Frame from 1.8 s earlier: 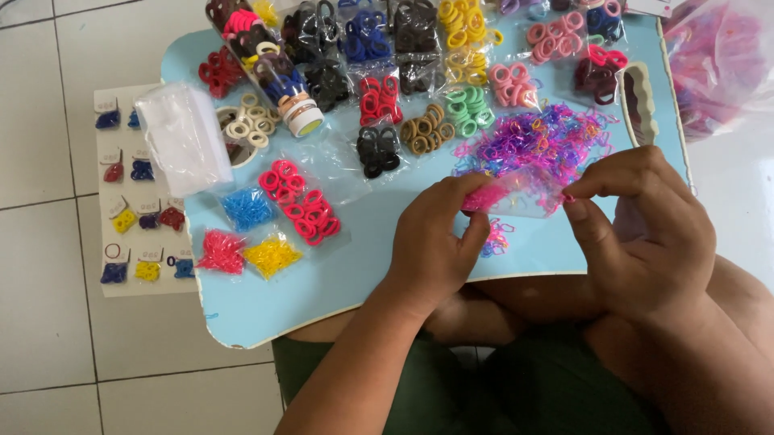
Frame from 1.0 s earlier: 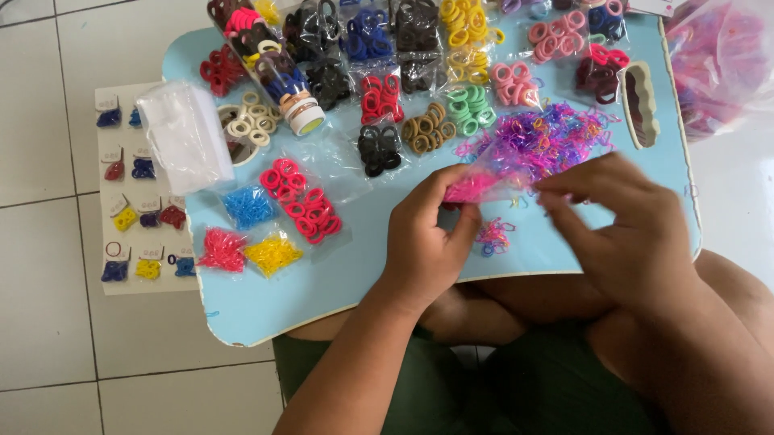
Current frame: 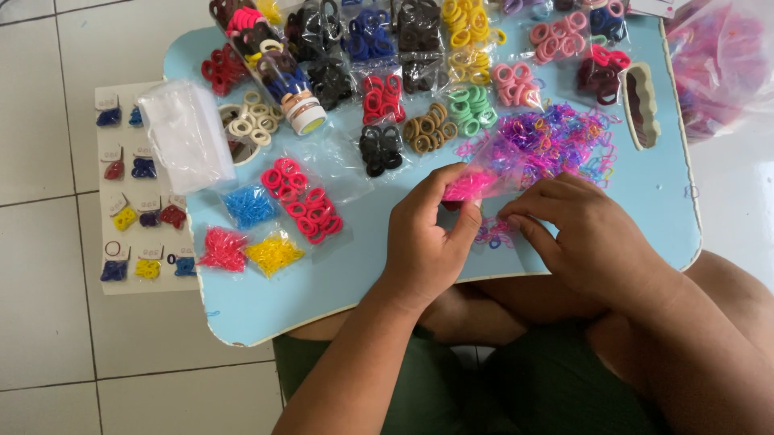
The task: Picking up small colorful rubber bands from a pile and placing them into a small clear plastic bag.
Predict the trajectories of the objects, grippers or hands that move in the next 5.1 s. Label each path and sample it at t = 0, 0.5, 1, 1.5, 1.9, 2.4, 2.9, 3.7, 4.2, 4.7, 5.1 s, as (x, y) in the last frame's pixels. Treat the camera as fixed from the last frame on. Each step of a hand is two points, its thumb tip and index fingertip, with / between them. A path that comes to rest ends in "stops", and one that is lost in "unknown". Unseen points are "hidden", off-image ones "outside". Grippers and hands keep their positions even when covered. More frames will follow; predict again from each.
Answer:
small clear plastic bag of pink rubber bands: (476, 182) (476, 183) (476, 183) (476, 183) (476, 182) (502, 192) (510, 199) (477, 180) stops
tiny pink rubber band: hidden hidden hidden hidden (519, 219) (587, 192) (562, 189) hidden hidden hidden hidden
left hand: (472, 196)/(472, 168) (472, 198)/(473, 169) (473, 197)/(474, 168) (472, 198)/(474, 169) (472, 197)/(474, 170) (483, 206)/(491, 175) (488, 214)/(500, 185) (471, 200)/(475, 171) stops
right hand: (513, 220)/(500, 215) (514, 231)/(512, 224) (516, 228)/(510, 222) (517, 228)/(513, 222) (529, 217)/(521, 218) (596, 178)/(587, 188) (572, 190)/(570, 181) (514, 250)/(504, 236) (514, 242)/(511, 239) (515, 242)/(513, 236) (519, 246)/(516, 243)

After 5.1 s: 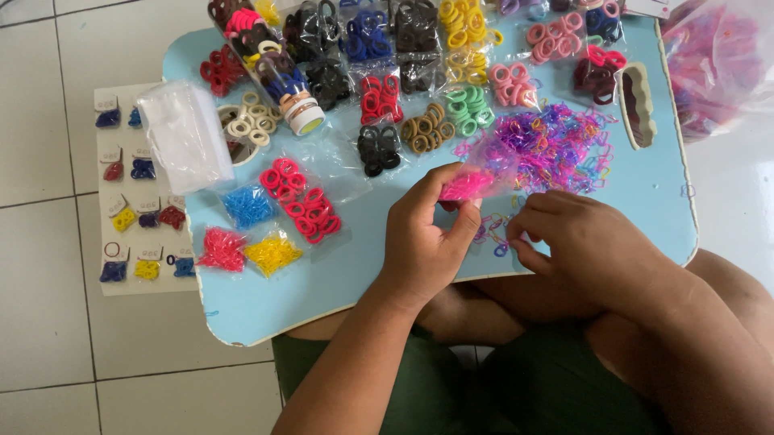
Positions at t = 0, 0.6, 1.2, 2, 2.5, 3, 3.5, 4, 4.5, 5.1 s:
small clear plastic bag of pink rubber bands: (474, 181) (496, 191) (509, 205) (451, 174) (454, 173) (457, 171) (487, 190) (496, 207) (500, 209) (461, 183)
tiny pink rubber band: (512, 240) (552, 230) (570, 195) hidden hidden hidden hidden hidden hidden hidden
left hand: (472, 198)/(472, 170) (484, 208)/(490, 179) (490, 216)/(502, 188) (471, 193)/(475, 184) (476, 191)/(472, 183) (478, 189)/(474, 185) (477, 213)/(487, 177) (501, 214)/(507, 188) (501, 212)/(506, 188) (472, 195)/(465, 169)
right hand: (516, 245)/(514, 243) (563, 227)/(556, 240) (580, 194)/(577, 197) (725, 434)/(715, 357) unknown

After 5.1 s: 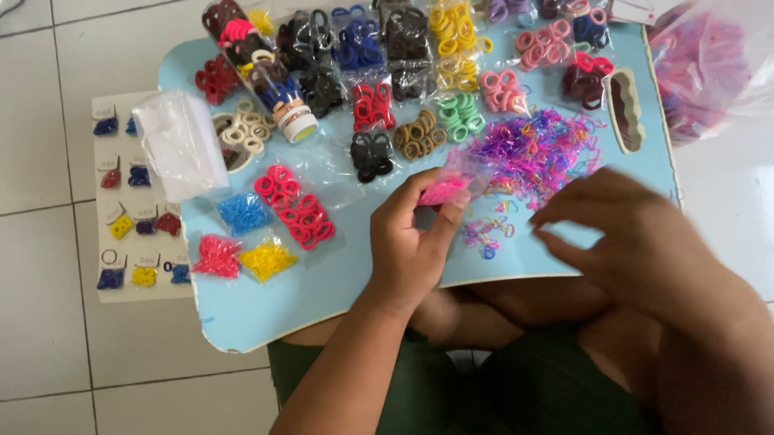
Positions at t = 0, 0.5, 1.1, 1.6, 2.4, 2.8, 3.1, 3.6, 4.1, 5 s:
small clear plastic bag of pink rubber bands: (451, 187) (455, 188) (484, 204) (489, 206) (463, 193) (463, 193) (484, 206) (483, 203) (459, 192) (458, 192)
tiny pink rubber band: hidden (496, 243) (575, 220) (555, 202) hidden hidden hidden hidden hidden hidden
left hand: (461, 199)/(455, 173) (463, 200)/(456, 175) (489, 212)/(484, 189) (491, 214)/(483, 189) (471, 205)/(462, 179) (469, 205)/(461, 178) (491, 213)/(489, 188) (487, 213)/(481, 189) (468, 202)/(459, 179) (468, 203)/(457, 179)
right hand: (539, 237)/(533, 233) (497, 246)/(500, 247) (578, 215)/(583, 220) (563, 200)/(564, 198) (481, 230)/(482, 225) (490, 221)/(506, 226) (568, 189)/(561, 199) (578, 197)/(569, 190) (479, 255)/(479, 240) (483, 247)/(478, 239)

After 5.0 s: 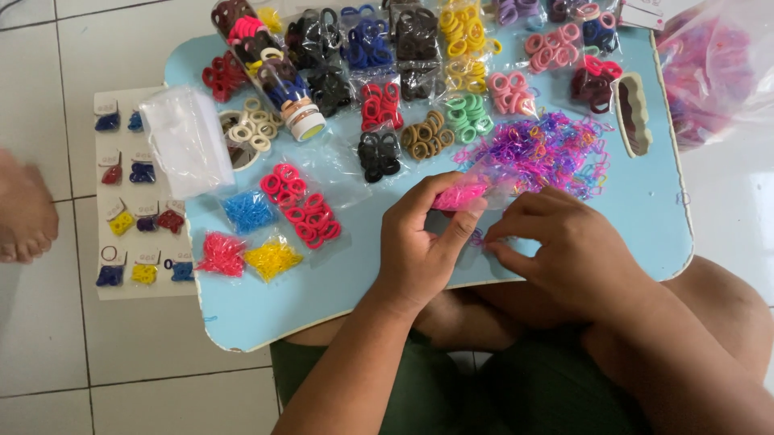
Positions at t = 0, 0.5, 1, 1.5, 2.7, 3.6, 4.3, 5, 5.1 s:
small clear plastic bag of pink rubber bands: (468, 193) (468, 193) (478, 196) (498, 211) (462, 192) stops
left hand: (479, 204)/(467, 180) (478, 205)/(469, 179) (486, 208)/(476, 182) (504, 219)/(501, 194) (474, 201)/(469, 179) stops
right hand: (490, 248)/(486, 241) (487, 243)/(501, 244) (561, 203)/(558, 209) (560, 207)/(552, 200) (484, 223)/(479, 213) (487, 251)/(486, 239) (488, 247)/(485, 241) (493, 240)/(500, 231) (495, 236)/(501, 230)

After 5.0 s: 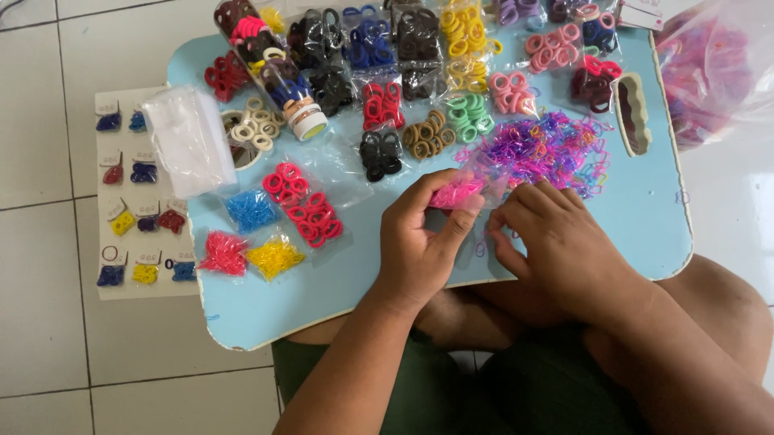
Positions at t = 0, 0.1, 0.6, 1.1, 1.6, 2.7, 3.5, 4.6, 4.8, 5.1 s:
small clear plastic bag of pink rubber bands: (464, 191) (464, 191) (464, 191) (466, 192) (466, 192) (494, 205) (469, 192) stops
left hand: (477, 200)/(470, 177) (478, 201)/(471, 178) (477, 201)/(469, 178) (478, 201)/(469, 177) (478, 200)/(471, 178) (501, 216)/(492, 189) (481, 203)/(473, 182) stops
right hand: (495, 239)/(501, 230) (496, 235)/(503, 229) (486, 247)/(489, 244) (483, 248)/(489, 245) (488, 264)/(501, 248) (574, 203)/(563, 197) (515, 265)/(503, 246) (537, 236)/(519, 216) (516, 251)/(491, 232) (544, 269)/(519, 266)

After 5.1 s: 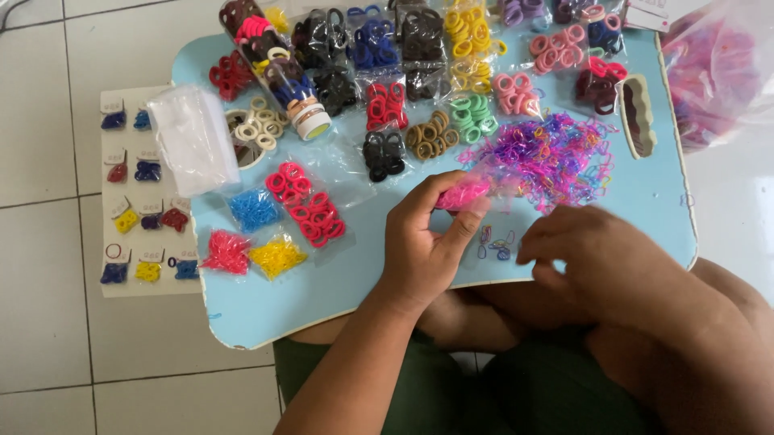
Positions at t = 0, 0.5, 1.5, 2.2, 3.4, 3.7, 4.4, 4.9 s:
small clear plastic bag of pink rubber bands: (472, 192) (466, 190) (463, 183) (462, 184) (425, 171) (477, 191) (474, 187) (458, 179)
small cluster of mixed-color rubber bands: (496, 243) (489, 228) (499, 212) (493, 205) hidden hidden hidden hidden
left hand: (482, 204)/(475, 179) (476, 200)/(469, 174) (473, 199)/(468, 177) (473, 199)/(468, 177) (445, 189)/(437, 163) (478, 204)/(477, 179) (470, 207)/(471, 176) (466, 197)/(463, 177)
right hand: (547, 270)/(522, 267) (507, 248)/(472, 236) (513, 231)/(499, 226) (509, 233)/(492, 211) (485, 222)/(490, 221) (525, 201)/(527, 200) (612, 154)/(610, 147) (544, 175)/(565, 150)

